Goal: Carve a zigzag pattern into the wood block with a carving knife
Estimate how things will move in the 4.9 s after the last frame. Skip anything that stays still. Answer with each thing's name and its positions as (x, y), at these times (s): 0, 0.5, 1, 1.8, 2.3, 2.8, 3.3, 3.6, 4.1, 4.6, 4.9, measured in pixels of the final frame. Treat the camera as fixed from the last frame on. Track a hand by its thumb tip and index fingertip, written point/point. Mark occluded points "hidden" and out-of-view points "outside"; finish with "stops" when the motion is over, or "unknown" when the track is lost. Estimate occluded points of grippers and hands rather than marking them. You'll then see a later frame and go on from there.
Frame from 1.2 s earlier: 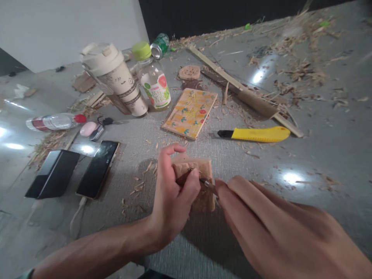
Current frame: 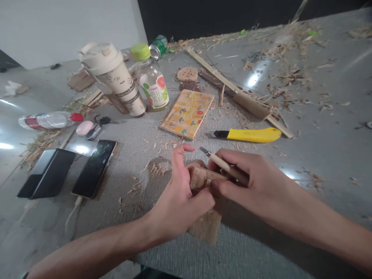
carved wood block: (206, 199) (206, 198) (205, 197) (205, 197) (205, 196) (205, 196) (207, 197) (205, 194) (204, 194) (206, 195) (210, 185)
wooden-handled carving knife: (223, 165) (222, 166) (221, 166) (220, 166) (225, 163) (225, 162) (225, 162) (222, 161) (222, 162) (224, 164) (231, 159)
left hand: (212, 193)/(197, 156) (208, 193)/(195, 157) (208, 192)/(196, 157) (209, 194)/(196, 159) (207, 166)/(201, 155) (213, 170)/(201, 157) (210, 172)/(200, 156) (208, 169)/(195, 153) (208, 167)/(195, 152) (204, 193)/(197, 157) (215, 188)/(200, 153)
right hand: (217, 180)/(226, 185) (210, 179)/(226, 186) (211, 180)/(221, 186) (212, 181)/(219, 186) (213, 178)/(221, 180) (215, 178)/(214, 173) (210, 180)/(209, 172) (207, 178)/(208, 175) (209, 177)/(208, 175) (211, 182)/(215, 177) (216, 176)/(213, 171)

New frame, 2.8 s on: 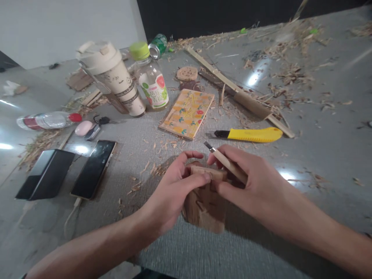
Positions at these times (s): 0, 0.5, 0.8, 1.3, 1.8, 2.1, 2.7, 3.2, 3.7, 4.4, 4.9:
carved wood block: (206, 198) (207, 198) (206, 196) (205, 195) (207, 196) (210, 186) (211, 177) (210, 182) (205, 181) (205, 180) (203, 177)
wooden-handled carving knife: (226, 163) (226, 163) (223, 162) (223, 162) (225, 164) (232, 160) (233, 164) (248, 152) (227, 176) (224, 174) (223, 174)
left hand: (213, 171)/(201, 158) (211, 173)/(200, 156) (209, 169)/(196, 154) (209, 168)/(196, 153) (204, 194)/(198, 157) (216, 189)/(200, 153) (212, 188)/(214, 165) (209, 189)/(208, 169) (212, 188)/(205, 178) (209, 190)/(206, 190) (208, 189)/(203, 176)
right hand: (216, 179)/(214, 174) (210, 181)/(210, 173) (207, 179)/(208, 176) (209, 178)/(209, 176) (211, 183)/(215, 178) (216, 177)/(214, 171) (219, 181)/(221, 182) (223, 160)/(240, 178) (219, 173)/(220, 189) (213, 175)/(218, 183) (212, 176)/(218, 185)

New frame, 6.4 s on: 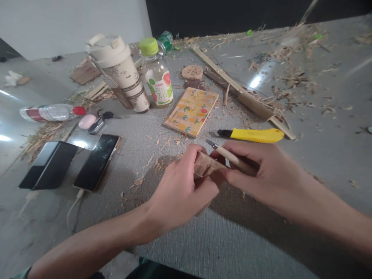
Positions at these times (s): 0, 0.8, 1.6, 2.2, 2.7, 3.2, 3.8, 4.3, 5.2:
carved wood block: (207, 170) (203, 172) (208, 186) (201, 196) (201, 194) (200, 200) (208, 209) (216, 186) (213, 202)
wooden-handled carving knife: (230, 157) (223, 170) (216, 170) (214, 199) hidden hidden (226, 175) (245, 167) (247, 176)
left hand: (217, 175)/(207, 166) (208, 176)/(204, 164) (219, 181)/(217, 176) (211, 185)/(213, 180) (214, 185)/(214, 177) (209, 177)/(210, 178) (229, 201)/(230, 187) (217, 191)/(218, 168) (209, 178)/(220, 173)
right hand: (219, 167)/(227, 173) (214, 168)/(211, 173) (216, 176)/(204, 183) (217, 175)/(240, 197) unknown

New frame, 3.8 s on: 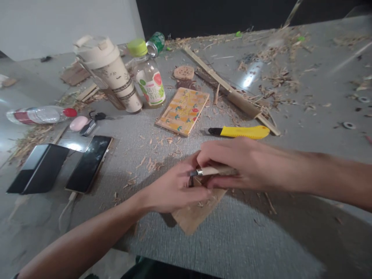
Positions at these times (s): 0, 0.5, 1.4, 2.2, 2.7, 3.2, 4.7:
carved wood block: (196, 203) (203, 182) (200, 196) (207, 193) (207, 196) (211, 192) (210, 192)
wooden-handled carving knife: (213, 170) (229, 162) (231, 170) (226, 163) (224, 165) (233, 158) (224, 160)
left hand: (216, 194)/(216, 182) (205, 186)/(205, 164) (197, 173)/(207, 169) (197, 179)/(203, 176) (196, 178)/(201, 178) (194, 173)/(203, 179) (191, 175)/(206, 182)
right hand: (206, 182)/(206, 173) (204, 169)/(214, 163) (204, 172)/(211, 176) (203, 175)/(204, 173) (199, 179)/(201, 174) (202, 169)/(224, 172) (206, 170)/(202, 168)

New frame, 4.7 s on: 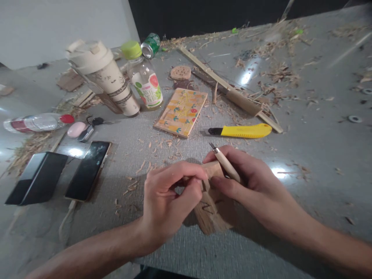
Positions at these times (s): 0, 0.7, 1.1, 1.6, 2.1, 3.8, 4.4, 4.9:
carved wood block: (213, 198) (212, 198) (211, 198) (209, 197) (207, 184) (200, 177) (200, 177) (198, 175)
wooden-handled carving knife: (226, 164) (225, 164) (224, 162) (225, 162) (231, 156) hidden (228, 178) (262, 176)
left hand: (192, 179)/(208, 188) (192, 179)/(206, 187) (194, 179)/(208, 185) (195, 178)/(204, 173) (201, 173)/(199, 153) (203, 182)/(192, 183) (208, 185)/(195, 185) (198, 178)/(189, 178)
right hand: (207, 175)/(203, 172) (202, 174)/(204, 172) (202, 177)/(205, 171) (205, 178)/(206, 169) (204, 170)/(216, 167) unknown

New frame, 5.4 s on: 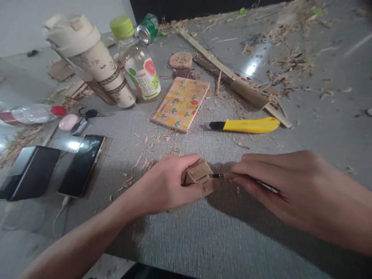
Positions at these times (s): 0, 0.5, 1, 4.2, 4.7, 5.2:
carved wood block: (199, 177) (199, 179) (197, 179) (194, 181) (195, 182) (196, 185)
wooden-handled carving knife: (239, 178) (237, 180) (228, 182) (220, 181) (238, 187) (233, 188)
left hand: (201, 186)/(189, 186) (200, 188)/(190, 186) (201, 189)/(198, 188) (187, 189)/(183, 190) (192, 192)/(187, 191) (197, 196)/(187, 194)
right hand: (237, 178)/(233, 183) (236, 181)/(234, 186) (248, 187)/(243, 199) (232, 185)/(231, 193) (242, 185)/(240, 194) (242, 188)/(237, 196)

